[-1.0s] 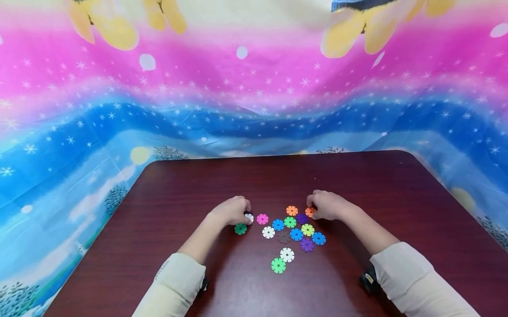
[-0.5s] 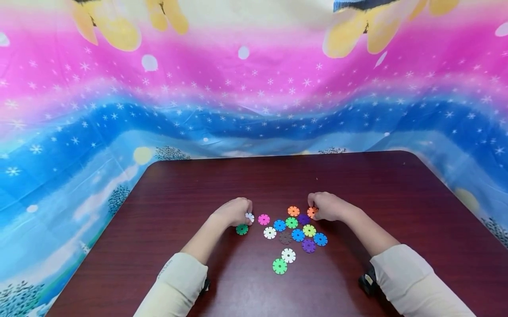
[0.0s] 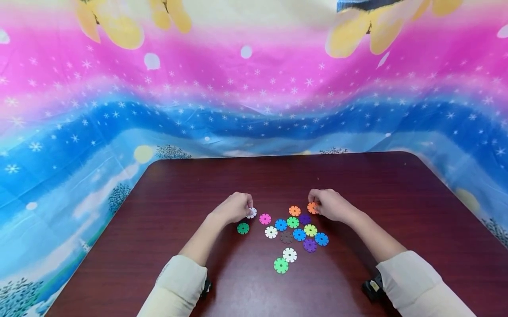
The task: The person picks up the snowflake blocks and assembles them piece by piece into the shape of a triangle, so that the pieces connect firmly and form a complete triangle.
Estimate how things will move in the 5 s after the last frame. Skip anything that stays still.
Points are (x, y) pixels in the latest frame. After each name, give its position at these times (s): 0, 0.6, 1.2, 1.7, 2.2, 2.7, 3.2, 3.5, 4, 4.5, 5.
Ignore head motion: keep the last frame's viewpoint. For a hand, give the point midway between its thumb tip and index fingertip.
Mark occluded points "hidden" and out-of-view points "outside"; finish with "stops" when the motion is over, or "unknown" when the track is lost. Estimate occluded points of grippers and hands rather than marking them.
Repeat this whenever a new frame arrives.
white snowflake block: (252, 212) (264, 206) (273, 204) (276, 203) (276, 202) (273, 203) (265, 202) (265, 202) (267, 201) (268, 203) (272, 208)
orange snowflake block: (313, 208) (299, 201) (287, 200) (285, 202) (285, 201) (280, 202) (273, 202) (272, 201) (274, 201) (275, 203) (279, 208)
blue snowflake block: (321, 239) (321, 239) (321, 239) (321, 239) (321, 239) (321, 239) (321, 239) (321, 239) (321, 238) (320, 235) (310, 217)
left hand: (254, 212) (266, 207) (274, 207) (279, 207) (280, 205) (274, 205) (269, 204) (268, 204) (269, 205) (271, 206) (274, 211)
right hand: (315, 206) (303, 200) (292, 199) (291, 200) (289, 200) (289, 198) (312, 231) (323, 237) (325, 241) (326, 233) (317, 218)

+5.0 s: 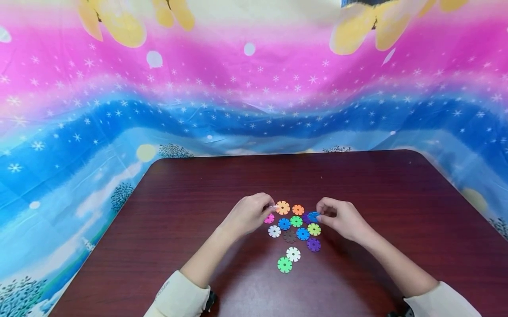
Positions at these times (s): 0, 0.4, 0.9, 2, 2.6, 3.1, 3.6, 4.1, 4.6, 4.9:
blue snowflake block: (314, 217) (306, 212) (302, 213) (300, 211) (292, 207) (290, 207) (288, 208) stops
yellow snowflake block: (314, 229) (314, 229) (314, 229) (314, 229) (314, 229) (314, 229) (315, 230) (314, 224) (310, 223) (307, 218)
right hand: (321, 217) (313, 213) (309, 215) (307, 213) (316, 226) (316, 230) (318, 232) (318, 226) (315, 225) (310, 221)

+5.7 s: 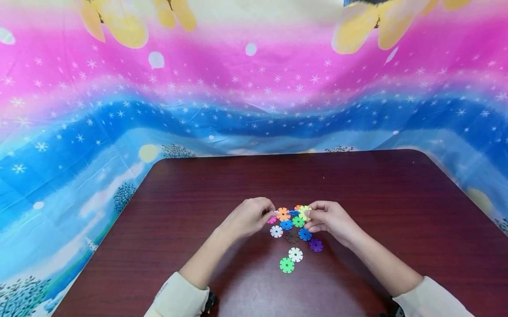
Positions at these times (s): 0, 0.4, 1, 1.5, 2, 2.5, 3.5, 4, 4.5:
white snowflake block: (275, 212) (275, 210) (275, 209) (272, 207) (266, 204) (264, 203) (266, 205) (265, 207) (267, 209)
orange snowflake block: (283, 214) (283, 212) (283, 210) (280, 209) (274, 205) (272, 204) (273, 206) (272, 209) (274, 211)
blue snowflake block: (294, 213) (294, 212) (293, 210) (290, 209) (284, 204) (282, 203) (283, 205) (283, 209) (285, 211)
yellow snowflake block: (306, 213) (305, 213) (303, 212) (300, 209) (294, 204) (292, 203) (294, 206) (293, 209) (294, 212)
purple snowflake block: (316, 246) (316, 246) (316, 246) (316, 246) (316, 246) (315, 245) (313, 232) (310, 215) (309, 212)
left hand: (277, 216) (278, 214) (277, 212) (274, 210) (268, 207) (265, 208) (267, 209) (267, 211) (269, 213)
right hand: (308, 215) (307, 215) (306, 215) (305, 215) (316, 243) (318, 247) (318, 232) (316, 217) (316, 215)

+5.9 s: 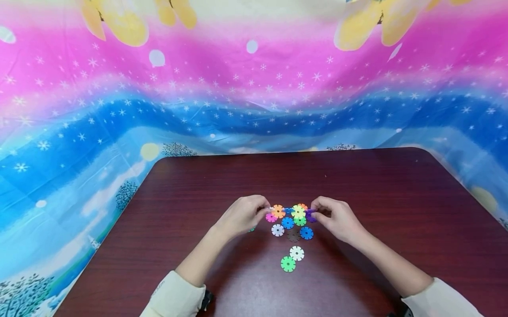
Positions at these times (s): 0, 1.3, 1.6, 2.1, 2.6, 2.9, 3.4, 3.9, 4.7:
white snowflake block: (271, 210) (279, 169) (284, 160) (280, 164) (278, 163) (271, 162) (265, 160) (266, 161) (268, 163)
orange snowflake block: (278, 211) (285, 179) (288, 170) (283, 174) (280, 173) (274, 171) stops
blue snowflake block: (288, 210) (291, 187) (291, 179) (285, 182) (282, 183) (276, 181) stops
yellow snowflake block: (298, 212) (296, 196) (294, 190) (288, 192) (284, 192) (278, 191) stops
purple snowflake block: (310, 211) (302, 204) (296, 200) (290, 204) (286, 205) (280, 202) stops
dark purple snowflake block: (311, 218) (311, 218) (311, 218) (311, 218) (311, 218) (311, 218) (311, 218) (312, 216) (306, 208)
left hand: (273, 213) (272, 194) (289, 201) (291, 200) (288, 200) (282, 199) (275, 197) stops
right hand: (315, 215) (305, 208) (302, 204) (294, 207) (296, 209) (306, 204) (310, 214) (313, 216) (312, 208)

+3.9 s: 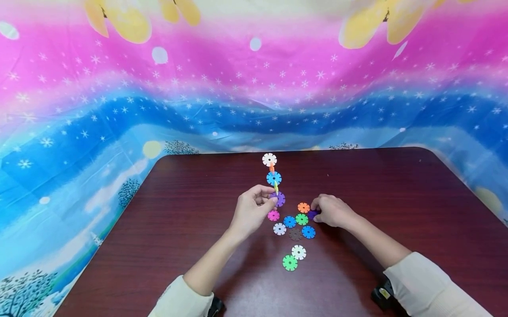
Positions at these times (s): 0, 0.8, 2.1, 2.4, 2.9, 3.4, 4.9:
white snowflake block: (269, 159) (271, 162) (279, 168) (282, 168) (276, 166) (278, 167) (271, 166)
orange snowflake block: (272, 169) (273, 171) (282, 177) (284, 178) (278, 175) (279, 175) (273, 174)
blue snowflake block: (274, 179) (275, 180) (283, 187) (284, 187) (279, 184) (279, 184) (274, 183)
yellow snowflake block: (276, 188) (278, 189) (284, 196) (284, 197) (280, 194) (280, 194) (275, 192)
purple snowflake block: (278, 199) (279, 201) (285, 207) (284, 208) (281, 204) (281, 204) (276, 202)
dark purple snowflake block: (314, 215) (309, 207) (297, 206) (296, 207) (291, 204) (291, 205) (287, 202)
right hand: (316, 215) (315, 208) (303, 208) (301, 208) (296, 208) (295, 209) (311, 234)

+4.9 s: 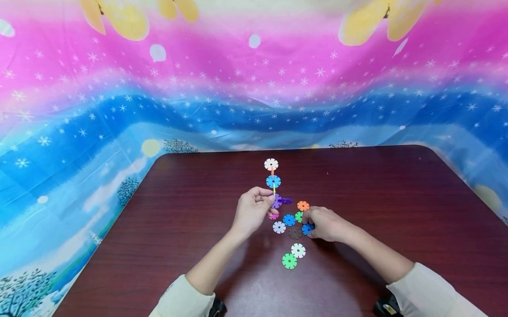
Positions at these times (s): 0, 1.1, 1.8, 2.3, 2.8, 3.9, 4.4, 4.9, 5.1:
yellow snowflake block: (275, 190) (274, 191) (274, 191) (275, 191) (276, 191) (276, 192) (267, 189) stops
dark purple snowflake block: (287, 201) (286, 202) (286, 202) (288, 201) (288, 202) (286, 203) (278, 200) stops
blue snowflake block: (307, 230) (302, 224) (301, 203) (300, 202) (299, 203) (296, 203) (288, 200) stops
left hand: (277, 196) (277, 196) (277, 196) (278, 196) (280, 198) (278, 199) (269, 196) stops
right hand: (310, 232) (308, 222) (307, 204) (306, 203) (304, 203) (302, 203) (306, 202) (304, 205) (304, 206)

